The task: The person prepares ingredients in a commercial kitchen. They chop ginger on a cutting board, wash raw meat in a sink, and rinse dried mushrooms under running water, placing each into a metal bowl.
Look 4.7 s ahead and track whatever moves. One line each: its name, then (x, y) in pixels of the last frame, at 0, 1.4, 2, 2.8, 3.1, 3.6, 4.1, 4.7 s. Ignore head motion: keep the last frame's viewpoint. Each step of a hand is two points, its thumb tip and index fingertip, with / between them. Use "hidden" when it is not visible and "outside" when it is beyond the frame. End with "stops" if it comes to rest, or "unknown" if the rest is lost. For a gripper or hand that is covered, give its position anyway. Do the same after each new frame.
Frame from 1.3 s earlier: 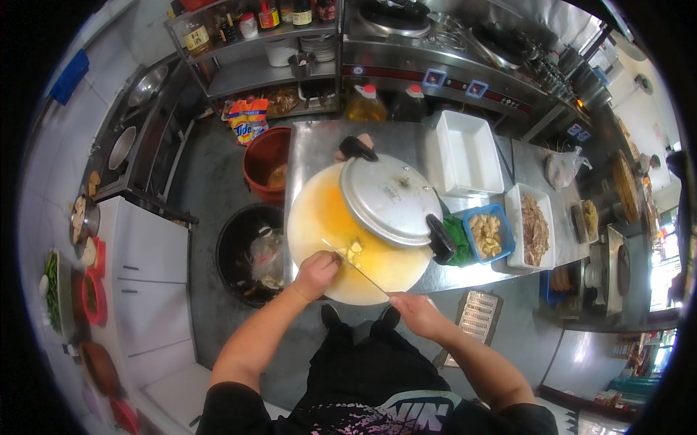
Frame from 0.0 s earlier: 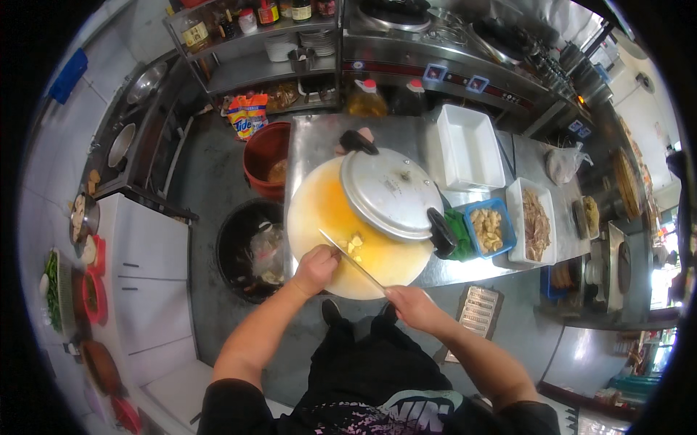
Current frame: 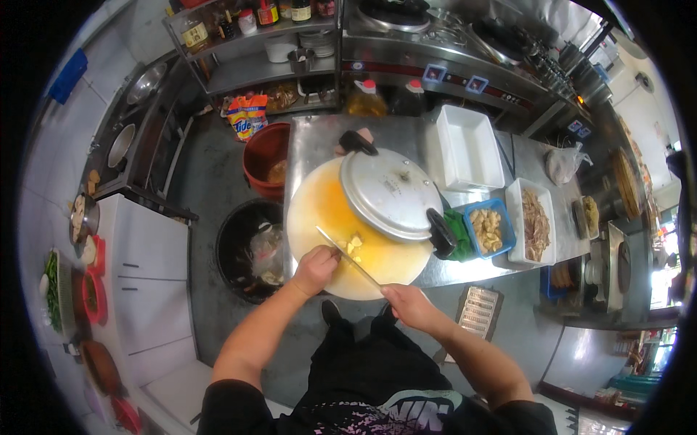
steel cleaver: (352, 260) (383, 242) (361, 260) (356, 260) (354, 260) (355, 263) (349, 258) (348, 257)
left hand: (335, 263)/(338, 259) (328, 226)/(326, 220) (325, 255)/(332, 247) (325, 258)/(333, 251) stops
right hand: (391, 292)/(395, 307) (422, 294)/(413, 306) (393, 291)/(389, 304) (391, 292)/(389, 296) (391, 290)/(390, 295) stops

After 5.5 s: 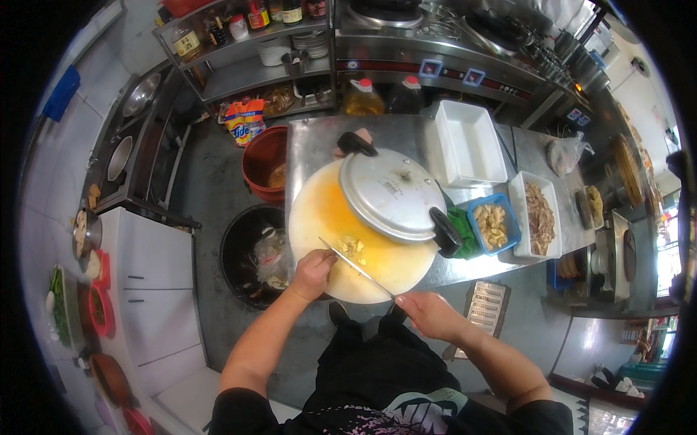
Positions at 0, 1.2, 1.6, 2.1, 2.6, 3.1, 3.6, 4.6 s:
steel cleaver: (359, 269) (367, 258) (362, 259) (356, 260) (354, 255) (358, 263) (354, 267) (349, 273)
yellow ginger pieces: (345, 250) (332, 243) (322, 245) (319, 246) (320, 244) (318, 252) (319, 251) (341, 241)
left hand: (330, 263)/(335, 257) (326, 250)/(326, 233) (314, 257)/(312, 252) (314, 253)/(314, 250) (315, 252)/(315, 248) (321, 261)/(318, 256) (317, 264)/(320, 256) (317, 266)/(322, 256)
right hand: (400, 299)/(404, 311) (403, 285)/(409, 309) (401, 288)/(407, 313) (397, 287)/(405, 311) (392, 277)/(399, 300) (397, 293)/(401, 314) (388, 298)/(388, 303) (393, 303)/(391, 303)

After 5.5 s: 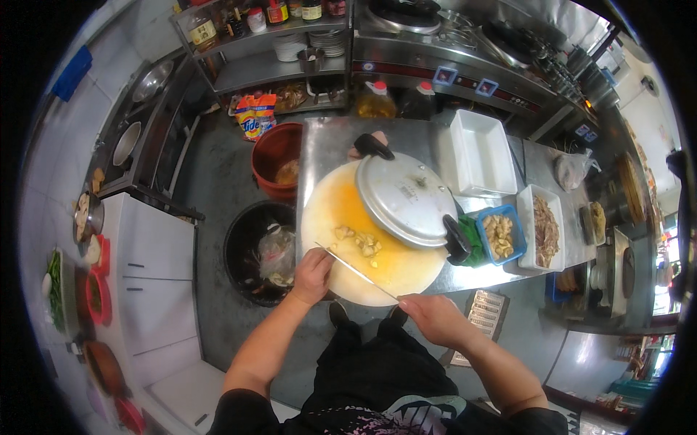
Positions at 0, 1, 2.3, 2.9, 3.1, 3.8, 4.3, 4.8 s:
steel cleaver: (360, 274) (347, 262) (355, 266) (357, 271) (355, 268) (365, 259) (390, 253) (368, 262)
yellow ginger pieces: (353, 243) (351, 242) (350, 243) (351, 243) (351, 243) (353, 243) (356, 246) (323, 244)
left hand: (326, 266)/(332, 257) (327, 265)/(332, 258) (327, 266)/(331, 260) (329, 265)/(331, 258) (329, 265)/(331, 259) (336, 264)/(340, 257) (338, 236)/(345, 226) (316, 248)/(315, 239)
right hand: (402, 301)/(402, 306) (383, 290)/(384, 295) (392, 290)/(393, 296) (401, 295)/(408, 305) (397, 292)/(406, 305) (402, 290)/(401, 307) (422, 290)/(420, 312) (400, 291)/(405, 313)

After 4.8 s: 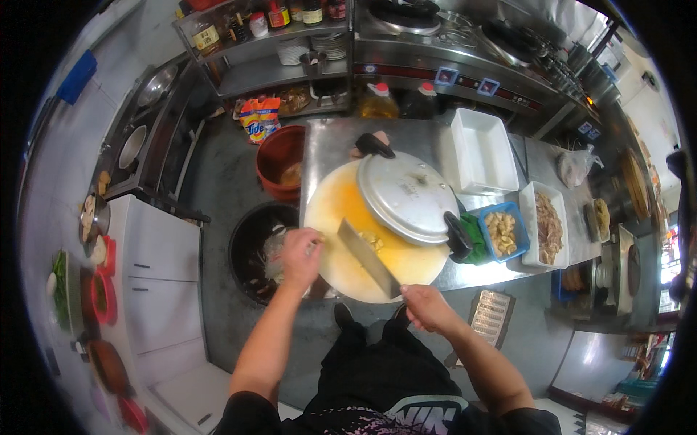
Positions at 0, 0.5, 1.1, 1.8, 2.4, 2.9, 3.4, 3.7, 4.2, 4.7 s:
steel cleaver: (369, 259) (365, 266) (362, 266) (355, 263) (346, 257) (352, 265) (347, 257) (355, 267) (351, 262) (349, 260)
yellow ginger pieces: (326, 241) (363, 243) stops
left hand: (319, 246)/(317, 237) (330, 264)/(337, 255) stops
right hand: (401, 288)/(407, 310) (406, 295)/(407, 302) (401, 293)/(403, 299) (393, 288)/(395, 295) (387, 287)/(390, 296) (387, 285)/(391, 294) (385, 282)/(390, 291) (398, 291)/(402, 299) (388, 283)/(394, 294) (385, 278)/(397, 293)

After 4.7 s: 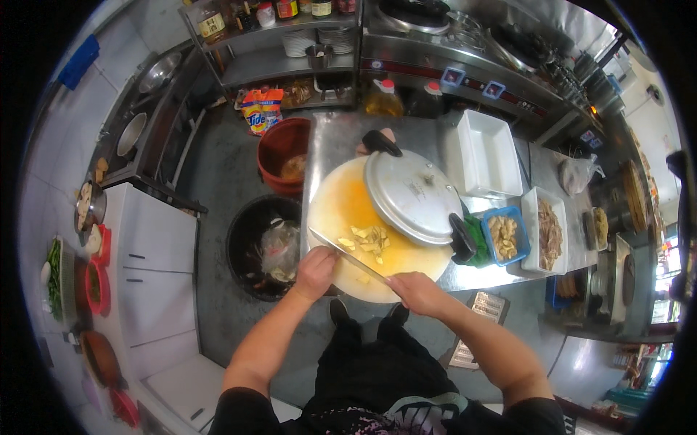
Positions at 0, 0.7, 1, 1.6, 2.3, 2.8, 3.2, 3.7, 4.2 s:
steel cleaver: (353, 259) (376, 268) (376, 270) (372, 274) (400, 297) (403, 301) (371, 274) (353, 267) (305, 230)
yellow ginger pieces: (367, 240) (376, 242) (375, 243) (372, 242) (357, 236) (369, 246) (382, 245) (367, 237) hidden
left hand: (333, 260)/(336, 256) (274, 255)/(253, 229) (275, 263)/(245, 232) (337, 295)/(344, 271) (352, 254)/(346, 215) (369, 264)/(387, 232) (378, 278)/(391, 243) (368, 257)/(374, 235) (297, 199)/(318, 191)
right hand: (389, 278)/(399, 294) (419, 304)/(425, 289) (417, 309)/(425, 291) (403, 311)/(415, 295) (431, 340)/(432, 335) (400, 341)/(382, 351) (349, 306)/(340, 309) (325, 293)/(317, 297) (283, 279)/(299, 268)

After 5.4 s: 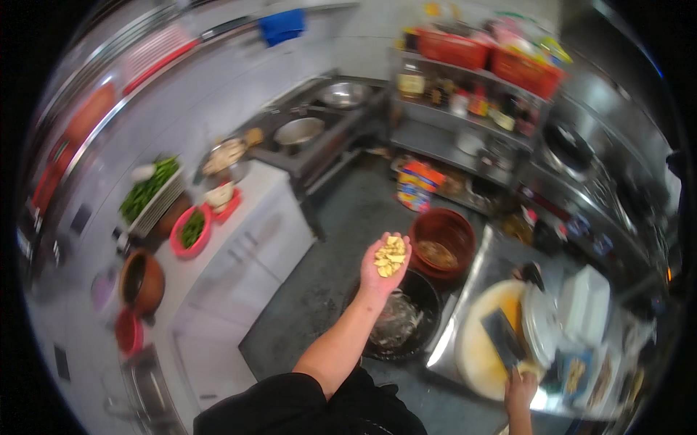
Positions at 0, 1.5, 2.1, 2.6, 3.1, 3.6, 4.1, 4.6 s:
yellow ginger pieces: (390, 257) (279, 148) (299, 142) (299, 142) hidden hidden hidden hidden
white tray of raw meat: hidden hidden hidden hidden outside outside outside (207, 434)
left hand: (380, 241)/(385, 236) (270, 129)/(272, 128) (281, 109)/(282, 111) (316, 167)/(316, 162) (230, 298)/(230, 298) (204, 393)/(199, 398) outside (211, 434)/(198, 431)
right hand: (507, 383)/(515, 367) (375, 298)/(377, 297) (399, 242)/(399, 239) (357, 201)/(358, 204) (274, 250)/(273, 251) (225, 292)/(225, 290) (181, 349)/(181, 350) (186, 361)/(189, 357)

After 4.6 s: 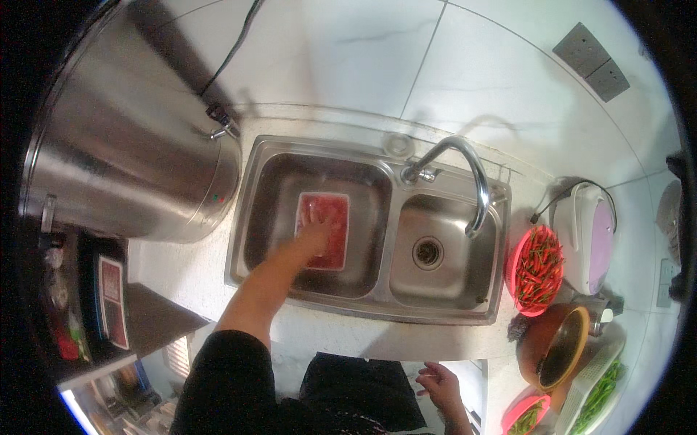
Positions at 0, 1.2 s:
left hand: (319, 244)/(334, 217) (335, 217)/(338, 208)
right hand: (420, 378)/(424, 366) (332, 238)/(331, 234)

